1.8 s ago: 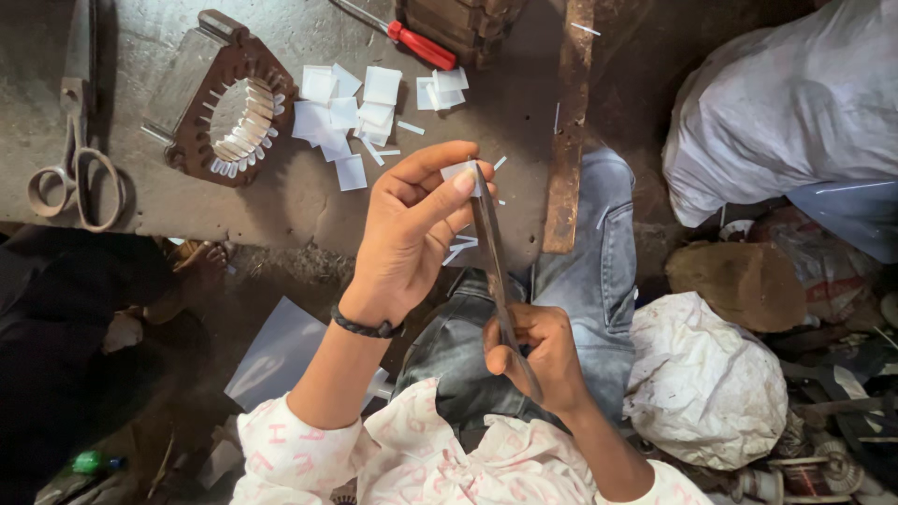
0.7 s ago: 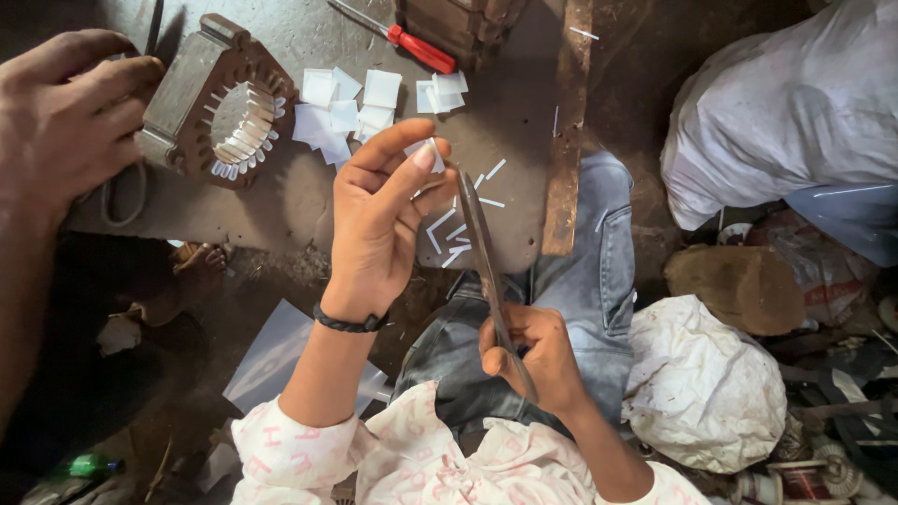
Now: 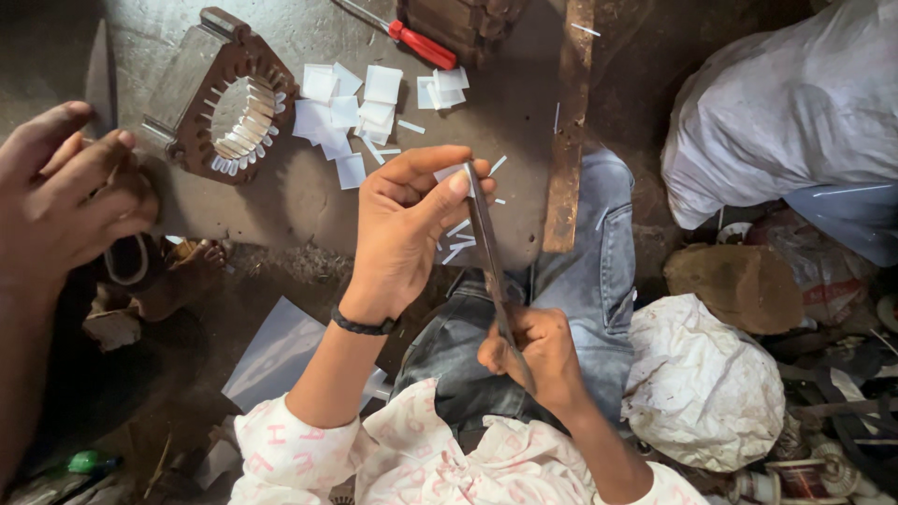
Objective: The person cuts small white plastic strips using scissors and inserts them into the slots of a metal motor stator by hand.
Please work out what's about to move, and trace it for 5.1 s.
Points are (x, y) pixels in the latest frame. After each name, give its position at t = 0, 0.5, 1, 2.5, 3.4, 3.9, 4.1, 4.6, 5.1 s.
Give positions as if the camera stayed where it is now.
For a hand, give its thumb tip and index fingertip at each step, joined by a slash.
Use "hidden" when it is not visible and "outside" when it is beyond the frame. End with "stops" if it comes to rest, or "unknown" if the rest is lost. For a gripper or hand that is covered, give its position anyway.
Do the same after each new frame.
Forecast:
long dark metal scissors: (494, 282) (501, 275) (499, 271) (504, 276) (518, 276) (521, 276) (522, 273) (516, 272) (490, 288)
small white plastic square: (453, 178) (423, 145) (460, 166) (421, 161) hidden hidden hidden hidden hidden
small white plastic square: (382, 84) (382, 84) (382, 84) (382, 84) (382, 84) (403, 108) (411, 118) (431, 140) (444, 160)
left hand: (460, 178)/(465, 153) (441, 159)/(424, 119) (469, 182)/(462, 146) (431, 182)/(425, 153) (370, 174)/(359, 156) (396, 91)/(397, 57) (407, 92)/(404, 65) (425, 137)/(435, 102) (440, 160)/(444, 124)
right hand: (486, 344)/(494, 358) (475, 340)/(501, 340) (474, 331)/(504, 324) (488, 329)/(507, 338) (498, 324)/(505, 335) (495, 328)/(507, 337) (497, 328)/(509, 337) (490, 337)/(510, 337) (484, 367)/(492, 354)

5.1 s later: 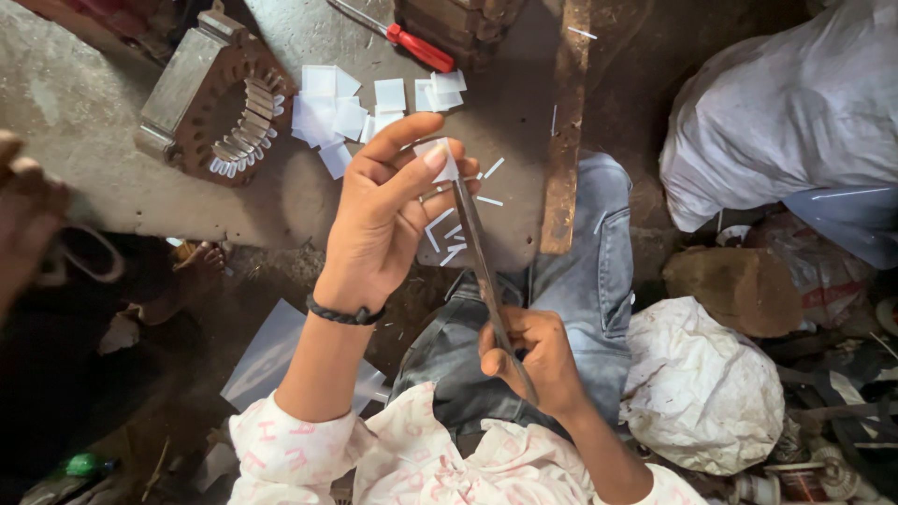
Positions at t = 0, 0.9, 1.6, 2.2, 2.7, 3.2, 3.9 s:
long dark metal scissors: (487, 288) (497, 279) (491, 288) (499, 288) (500, 278) (523, 272) (518, 271)
small white plastic square: (438, 160) (458, 181) (429, 159) (464, 178) (426, 157) hidden hidden
left hand: (433, 160)/(437, 125) (454, 161)/(451, 154) (426, 158)/(432, 133) (466, 181)/(470, 150) (430, 172)/(430, 133) (380, 104)/(376, 71) (437, 134)/(449, 108)
right hand: (481, 367)/(490, 354) (480, 344)/(497, 354) (486, 370)/(492, 357) (494, 365)/(496, 353) (488, 354)/(499, 350) (502, 328)/(508, 340) (492, 338)/(508, 340)

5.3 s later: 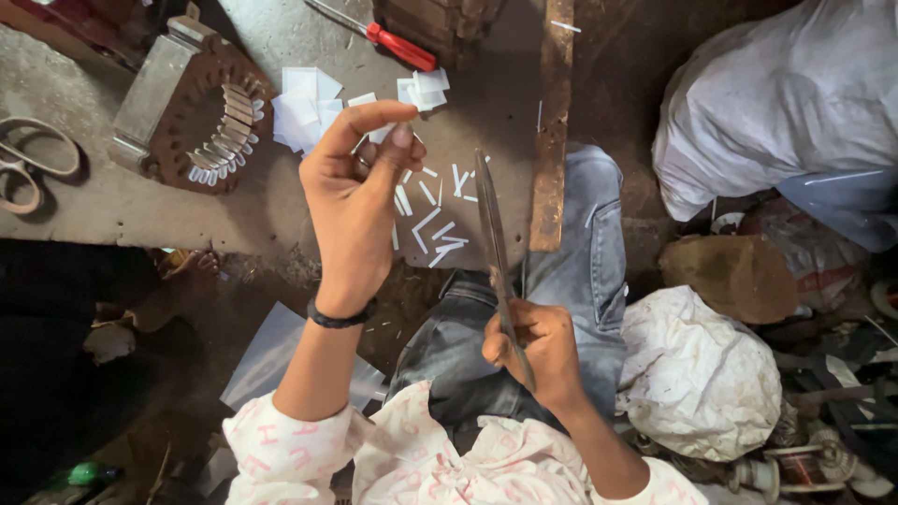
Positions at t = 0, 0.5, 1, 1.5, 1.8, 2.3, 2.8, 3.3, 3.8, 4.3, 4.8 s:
long dark metal scissors: (498, 271) (499, 271) (496, 275) (479, 278) (491, 280) (502, 263) (493, 269) (497, 260) stops
small white plastic square: (387, 135) (430, 137) (432, 148) (431, 149) (456, 168) (462, 168) (451, 146) (463, 165) (465, 167) (464, 166) (461, 173)
left hand: (413, 131)/(411, 113) (436, 150)/(444, 118) (425, 150)/(438, 123) (427, 156)/(433, 123) (457, 173)/(461, 141) (461, 173)/(451, 155) (454, 159)/(446, 126) (472, 180)/(463, 146) (471, 183)/(468, 146) (471, 184)/(468, 149) (466, 181)/(459, 149)
right hand: (480, 337)/(495, 345) (483, 346)/(497, 341) (482, 349)/(493, 343) (477, 360)/(484, 349) (489, 361)/(488, 350) (483, 328)/(496, 337) (462, 334)/(492, 326) (470, 322)/(495, 316) (473, 324)/(493, 316) (472, 321)/(497, 320) (495, 322)/(489, 325)

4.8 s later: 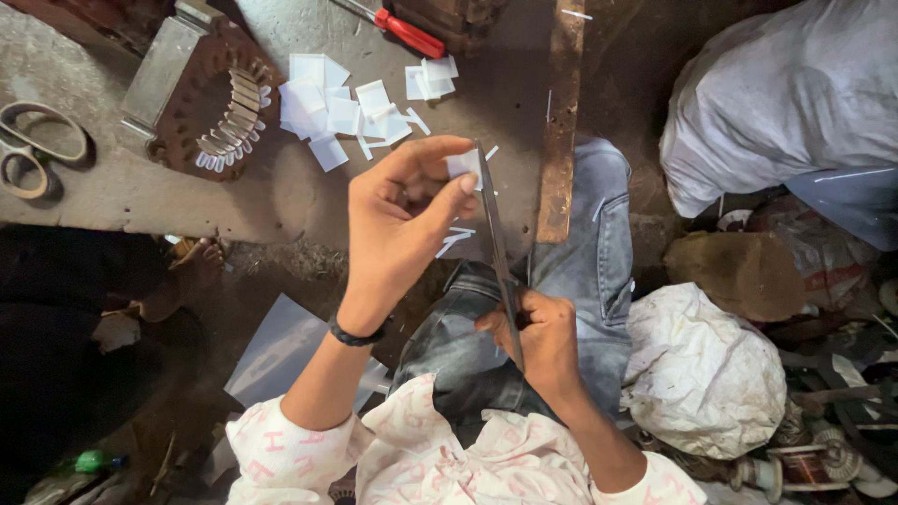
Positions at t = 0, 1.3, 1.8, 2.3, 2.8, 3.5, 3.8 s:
long dark metal scissors: (501, 258) (516, 256) (501, 272) (480, 273) (490, 269) (497, 272) (483, 276)
small white plastic square: (464, 168) hidden (289, 64) stops
small white plastic square: hidden hidden (414, 145) (432, 146) (455, 168) (434, 147) (428, 145)
left hand: (469, 177)/(462, 143) (328, 80)/(343, 66) (407, 144)/(419, 119) (430, 148)/(435, 114) (465, 168)/(469, 142) (423, 151)/(436, 121) (424, 150)/(433, 116)
right hand: (496, 319)/(490, 321) (494, 308)/(500, 321) (480, 346)/(497, 335) (479, 356)/(488, 345) (471, 336)/(488, 344) (485, 354)/(491, 338) (479, 355)/(487, 343)

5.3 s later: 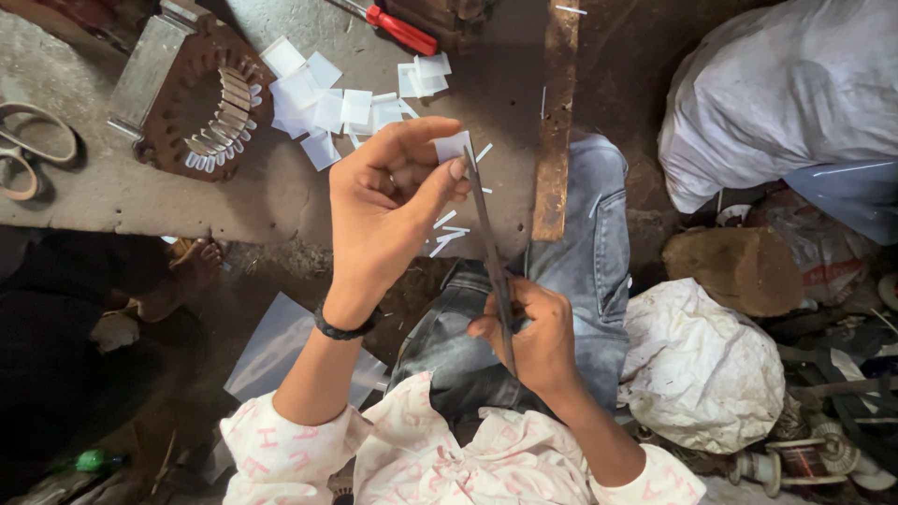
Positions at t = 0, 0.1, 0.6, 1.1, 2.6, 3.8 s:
long dark metal scissors: (492, 258) (494, 259) (496, 256) (498, 262) (510, 252) (479, 270)
small white plastic square: (452, 147) (454, 150) (460, 157) (460, 162) (327, 81) (327, 81)
small white plastic square: hidden hidden hidden hidden (401, 204) (433, 163)
left hand: (458, 166)/(452, 128) (460, 166)/(455, 131) (468, 173)/(462, 137) (468, 175)/(462, 143) (404, 214)/(409, 194) (438, 166)/(442, 138)
right hand: (462, 323)/(494, 312) (465, 321)/(493, 316) (467, 322)/(494, 314) (490, 319)/(492, 325) (481, 317)/(500, 317) (475, 349)/(486, 341)

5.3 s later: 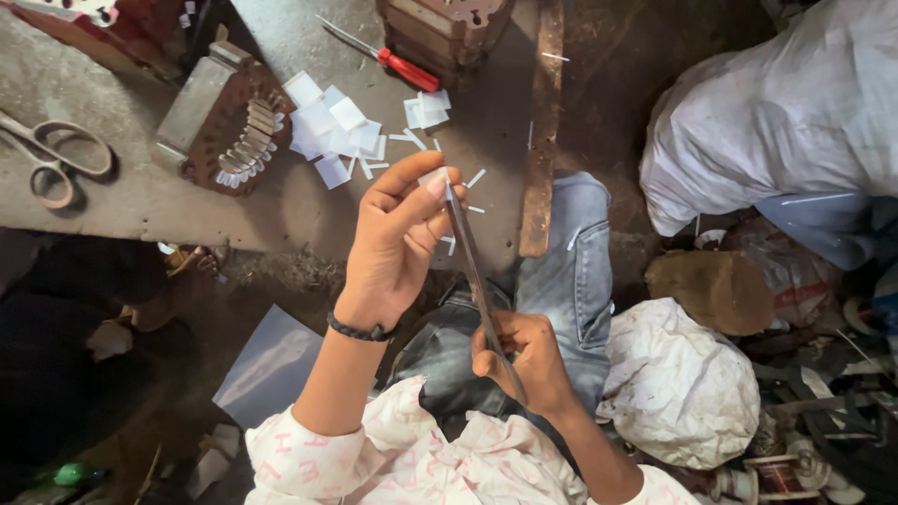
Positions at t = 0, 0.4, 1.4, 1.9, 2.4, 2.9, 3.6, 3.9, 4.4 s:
long dark metal scissors: (476, 289) (484, 295) (484, 282) (482, 284) (490, 279) (493, 279) (496, 278) stops
small white plastic square: (435, 182) (451, 202) (445, 184) (447, 190) (402, 168) hidden hidden hidden hidden
left hand: (434, 187)/(439, 158) (458, 203)/(461, 183) (450, 196)/(444, 169) (452, 202)/(448, 173) (403, 186)/(400, 152) (374, 148)/(365, 131) (378, 177)/(356, 154) (395, 192)/(375, 165) (433, 267)/(401, 224)
right hand: (475, 367)/(482, 356) (473, 351)/(484, 365) (466, 338)/(488, 338) (470, 337)/(481, 343) (474, 329)/(482, 338) (471, 333)/(487, 343) (475, 332)/(482, 339) stops

